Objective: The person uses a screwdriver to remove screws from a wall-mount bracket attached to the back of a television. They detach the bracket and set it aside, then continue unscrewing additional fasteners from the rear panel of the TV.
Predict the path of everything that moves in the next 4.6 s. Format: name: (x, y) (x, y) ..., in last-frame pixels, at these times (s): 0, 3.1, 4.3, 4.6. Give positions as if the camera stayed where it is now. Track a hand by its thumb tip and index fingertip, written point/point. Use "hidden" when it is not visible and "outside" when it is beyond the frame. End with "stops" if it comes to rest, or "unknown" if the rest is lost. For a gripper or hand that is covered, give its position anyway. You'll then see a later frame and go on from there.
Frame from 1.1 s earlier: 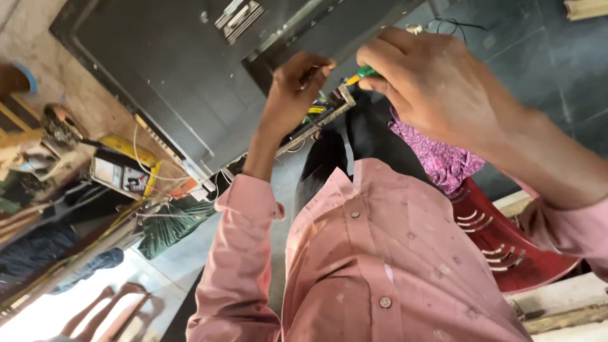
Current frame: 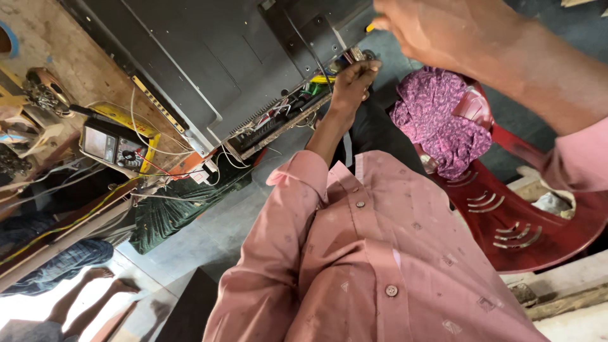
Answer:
green and yellow screwdriver: (374, 26) hidden (318, 81) (270, 103)
left hand: (376, 65)/(382, 59) (378, 22)/(348, 24) (339, 85)/(348, 91) (309, 110)/(313, 111)
right hand: (388, 34)/(397, 27) (397, 35)/(414, 21) (337, 90)/(328, 71) (282, 106)/(282, 97)

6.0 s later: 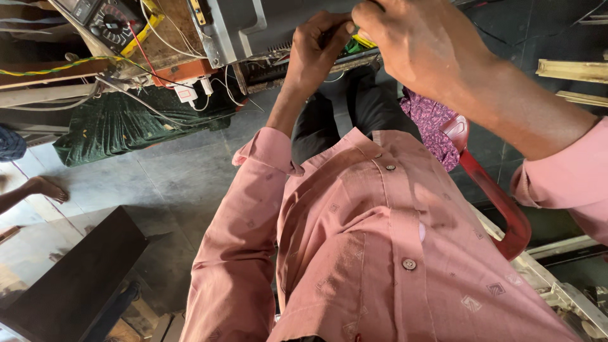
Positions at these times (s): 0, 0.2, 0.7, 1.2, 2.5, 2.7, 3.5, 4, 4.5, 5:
green and yellow screwdriver: (357, 25) (359, 19) (366, 19) hidden (364, 22) (371, 21) (360, 24) (363, 20) (349, 30) hidden
left hand: (351, 26)/(352, 19) (351, 24)/(354, 17) (356, 26)/(361, 16) (361, 33)/(359, 18) (322, 31)/(330, 31) (323, 31)/(331, 31) (324, 32)/(332, 32) (323, 31)/(333, 36) (332, 40)/(333, 44) (358, 27)/outside
right hand: (379, 35)/(373, 20) (372, 31)/(379, 17) (368, 36)/(391, 27) (385, 37)/(386, 32) (401, 24)/(409, 16) (380, 32)/(395, 20) (402, 25)/(406, 16) (388, 30)/(394, 17) (383, 34)/(387, 28) (367, 41)/(361, 34)

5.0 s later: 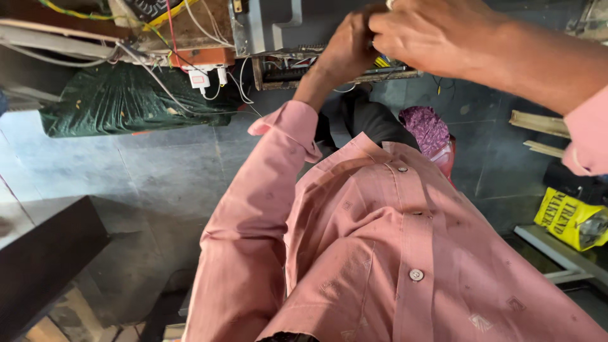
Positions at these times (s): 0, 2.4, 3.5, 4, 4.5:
green and yellow screwdriver: hidden (409, 22) (401, 26) (396, 27) (391, 28)
left hand: (385, 39)/(391, 13) (399, 31)/(376, 21) (366, 55)/(368, 45) (366, 52)/(370, 42) (367, 50)/(370, 39)
right hand: (398, 49)/(395, 42) (408, 37)/(420, 24) (434, 27)/(440, 31) unknown

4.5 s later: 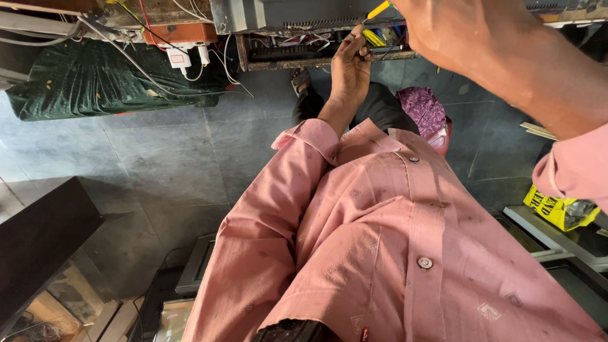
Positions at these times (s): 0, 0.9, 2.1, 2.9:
right hand: (425, 7)/(423, 3) (414, 9)/(411, 5) (405, 9)/(421, 6) (413, 11)/(416, 1)

